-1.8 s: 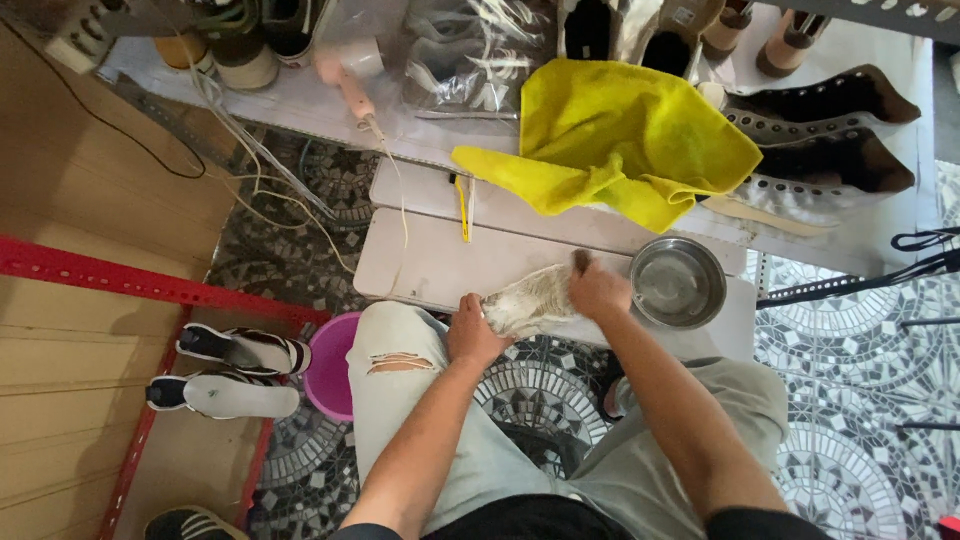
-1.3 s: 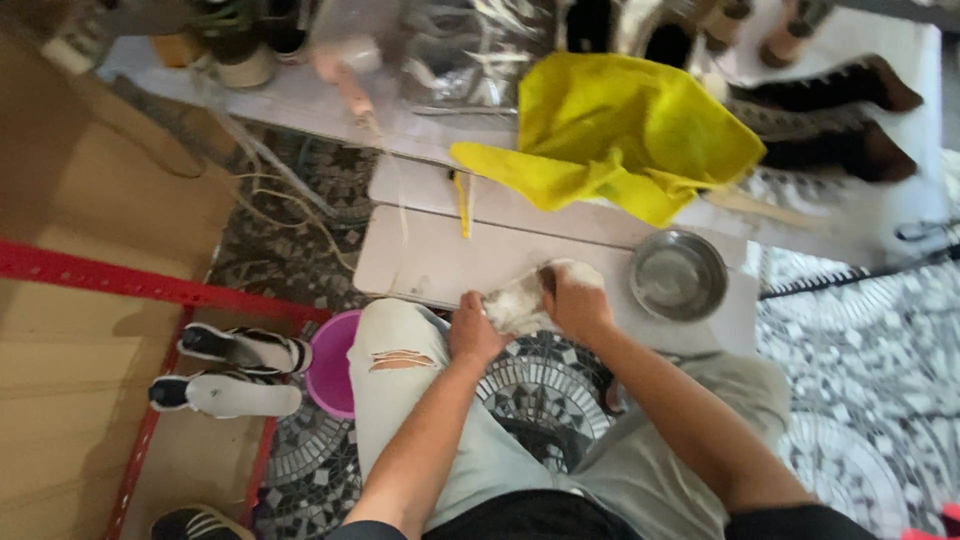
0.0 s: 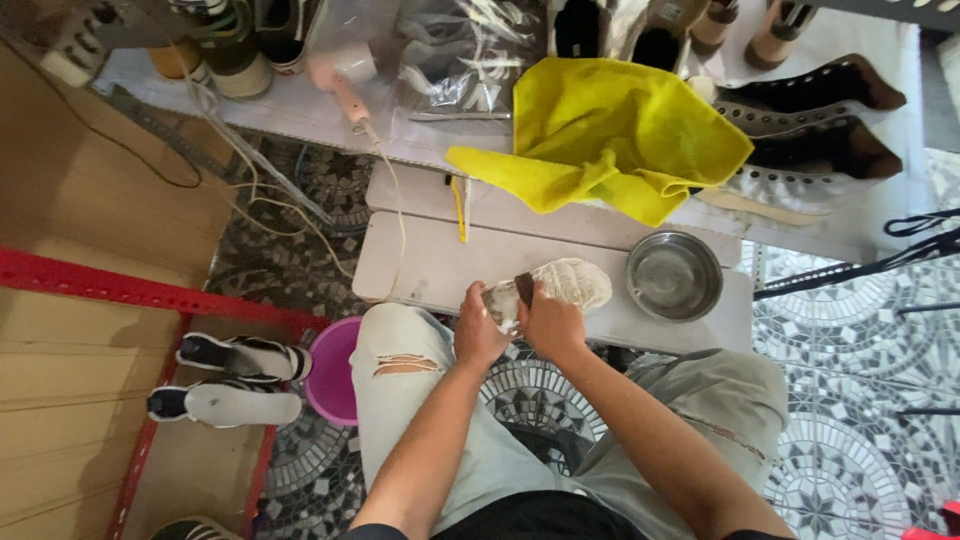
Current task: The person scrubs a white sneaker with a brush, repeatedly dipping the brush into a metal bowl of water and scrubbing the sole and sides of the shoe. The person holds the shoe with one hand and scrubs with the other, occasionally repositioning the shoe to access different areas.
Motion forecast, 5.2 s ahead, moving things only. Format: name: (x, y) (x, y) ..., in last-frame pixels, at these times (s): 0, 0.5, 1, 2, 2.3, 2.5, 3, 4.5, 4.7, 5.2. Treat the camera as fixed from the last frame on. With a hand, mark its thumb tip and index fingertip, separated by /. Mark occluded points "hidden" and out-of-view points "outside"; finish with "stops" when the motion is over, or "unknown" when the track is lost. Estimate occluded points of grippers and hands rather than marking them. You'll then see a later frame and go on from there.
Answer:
brown wooden scrub brush: (526, 291) (529, 281) (527, 274) (520, 272) (528, 276) (505, 301) (535, 297) (557, 288) (563, 285) (533, 309)
left hand: (516, 328)/(482, 286) (525, 325)/(495, 285) (525, 326)/(502, 288) (521, 323)/(506, 294) stops
right hand: (525, 300)/(545, 283) (526, 291)/(551, 280) (514, 294)/(534, 282) (518, 301)/(531, 278) (516, 301)/(534, 282) (510, 314)/(526, 290) (536, 307)/(556, 297) (544, 303)/(569, 298) (550, 301)/(572, 297) (529, 314)/(551, 310)

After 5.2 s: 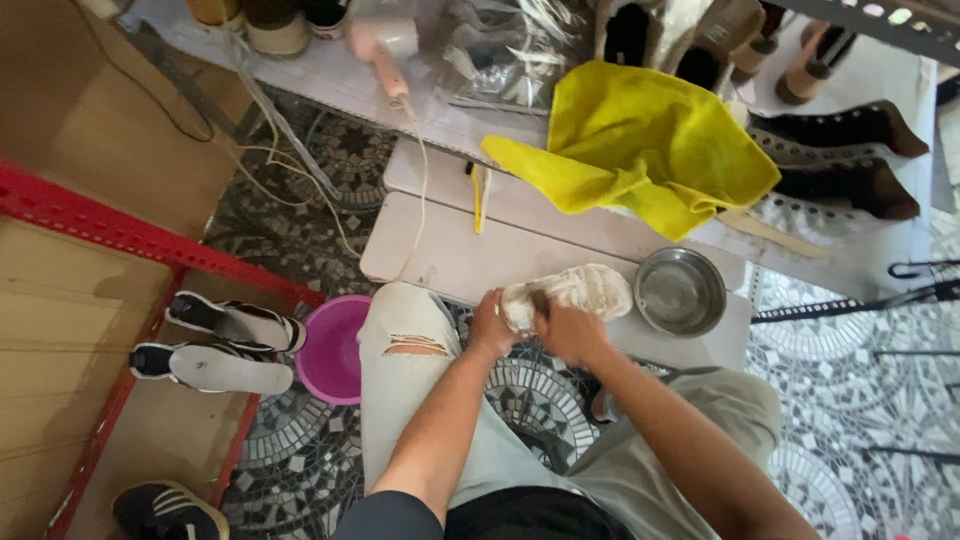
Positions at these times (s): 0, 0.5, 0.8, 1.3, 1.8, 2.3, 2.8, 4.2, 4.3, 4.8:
brown wooden scrub brush: (542, 306) (527, 288) (536, 281) (514, 296) (524, 301) (579, 286) (577, 284) (648, 295) (640, 294) (703, 307)
left hand: (525, 332)/(511, 294) (528, 334)/(511, 293) (529, 333)/(513, 293) (525, 329)/(512, 295) (528, 329)/(513, 293) (530, 332)/(510, 291) (528, 334)/(509, 294) (506, 331)/(487, 278) (505, 338)/(483, 280) (506, 324)/(491, 272)
right hand: (539, 311)/(559, 310) (529, 297)/(547, 295) (529, 290)/(550, 289) (521, 309)/(537, 295) (528, 311)/(549, 298) (562, 300)/(584, 301) (559, 299)/(578, 296) (643, 295)/(641, 301) (637, 296)/(637, 301) (690, 314)/(700, 314)

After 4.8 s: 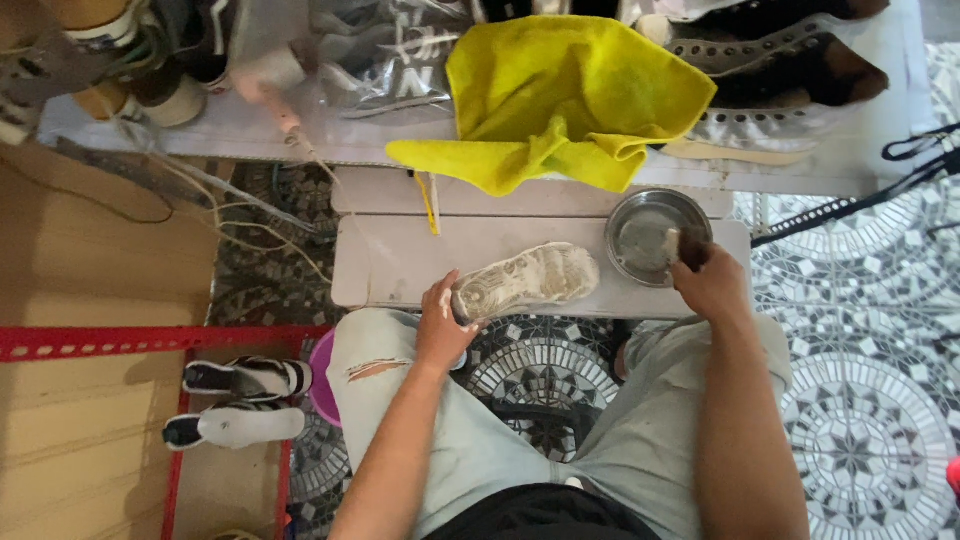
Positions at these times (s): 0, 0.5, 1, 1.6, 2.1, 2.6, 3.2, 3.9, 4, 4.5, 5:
white sneaker: (526, 280) (514, 282) (512, 280) (511, 281) (510, 281) (506, 283) (506, 286) (515, 278) (506, 278) (509, 269) (506, 270)
brown wooden scrub brush: (689, 249) (661, 238) (652, 240) (657, 238) (622, 240) (544, 267) (548, 267) (485, 292) (513, 258) (492, 256) (494, 252)
left hand: (482, 323)/(455, 275) (472, 328)/(446, 279) (476, 325)/(445, 276) (476, 326)/(438, 278) (485, 319)/(446, 277) (484, 320)/(458, 277) (484, 321)/(460, 283) (486, 320)/(449, 289) (485, 321)/(448, 290) (492, 306)/(457, 285) (491, 308)/(460, 274)
right hand: (675, 261)/(689, 257) (661, 249)/(673, 240) (652, 253)/(670, 244) (656, 251)/(674, 242) (620, 252)/(631, 245) (547, 273)/(558, 258) (538, 282)/(554, 281) (487, 289)/(507, 286) (497, 282)/(515, 277) (486, 282)/(500, 276) (487, 275)/(504, 266)

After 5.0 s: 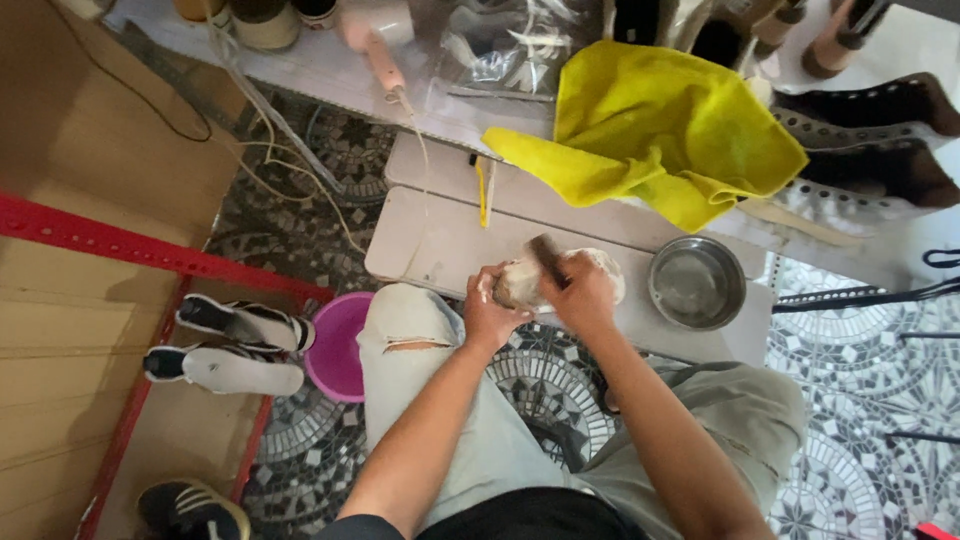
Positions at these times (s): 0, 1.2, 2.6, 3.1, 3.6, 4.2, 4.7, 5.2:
brown wooden scrub brush: (550, 262) (530, 287) (534, 307) (544, 308) (551, 314) (560, 287) (540, 292) (516, 294)
left hand: (532, 315)/(507, 275) (528, 311)/(499, 277) (524, 324)/(490, 284) (526, 324)/(496, 283) (526, 328)/(499, 290) (529, 324)/(494, 291) (533, 315)/(500, 283) (528, 321)/(503, 284)
right hand: (540, 283)/(556, 278) (533, 289)/(552, 285) (531, 314)/(546, 316) (546, 315)/(562, 316) (554, 320)/(567, 317) (553, 313)/(570, 309) (542, 302)/(555, 296) (518, 299)/(532, 294)

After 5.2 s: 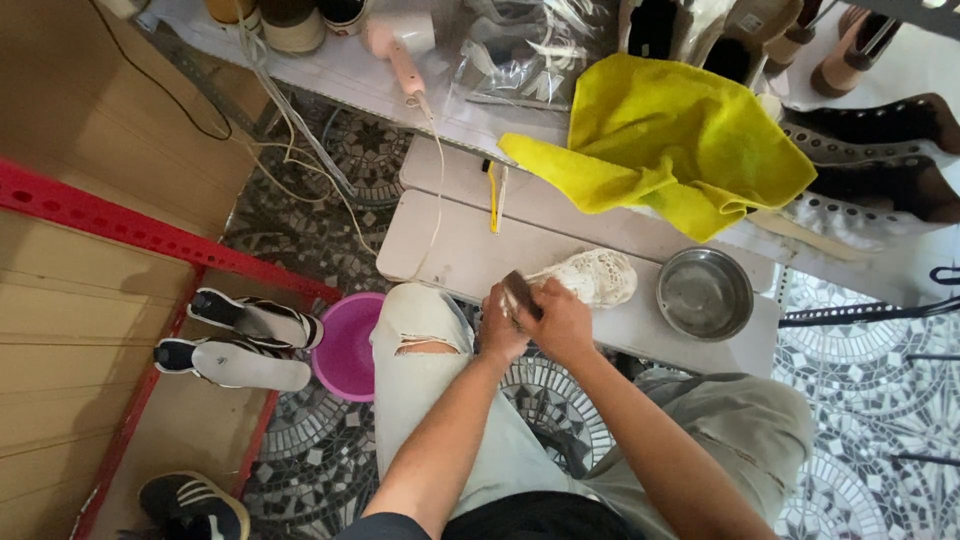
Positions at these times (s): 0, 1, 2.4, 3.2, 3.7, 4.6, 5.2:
white sneaker: (573, 283) (561, 285) (557, 309) (566, 305) (569, 301) (570, 299) (561, 300)
brown wooden scrub brush: (523, 294) (587, 284) (580, 305) (559, 308) (565, 303) (611, 279) (573, 288)
left hand: (535, 322)/(510, 284) (524, 325)/(505, 285) (520, 325)/(523, 287) (537, 335)/(527, 292) stops
right hand: (526, 299)/(540, 294) (571, 294)/(584, 298) (582, 312)/(590, 303) (566, 315)/(577, 316) (576, 304)/(584, 312) (593, 291)/(611, 300) (567, 299)/(582, 301)

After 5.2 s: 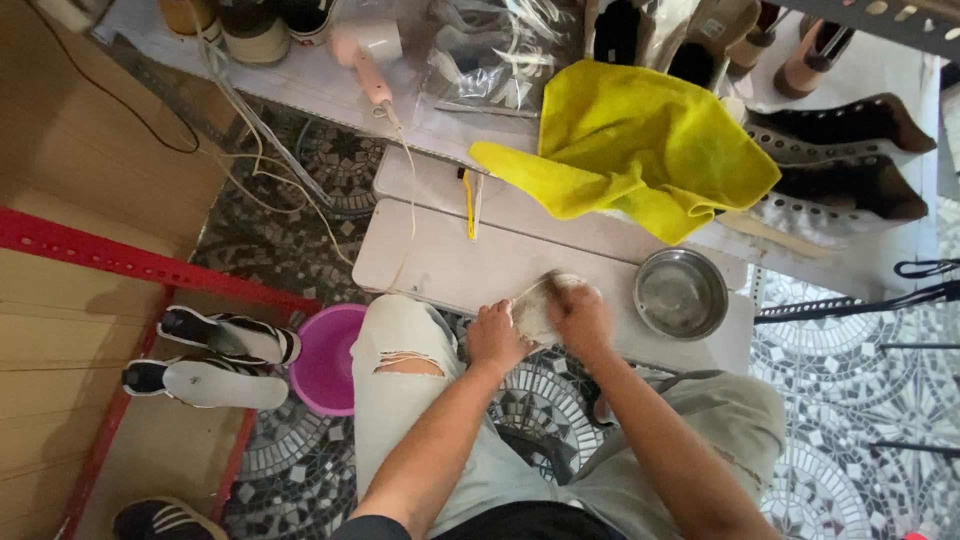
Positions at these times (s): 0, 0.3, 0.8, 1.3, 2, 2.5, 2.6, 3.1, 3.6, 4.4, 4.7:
brown wooden scrub brush: (555, 294) (537, 302) (604, 332) (573, 322) (618, 275) (585, 286) (574, 293) (579, 296) (558, 294) (573, 305) (567, 307)
right hand: (550, 305)/(565, 307) (542, 309)/(557, 308) (596, 337)/(606, 338) (560, 330)/(573, 329) (606, 283)/(617, 289) (566, 304)/(582, 302) (560, 304)/(574, 307) (568, 309)/(582, 314) (555, 306)/(571, 312) (575, 312)/(589, 314) (566, 309)/(579, 313)

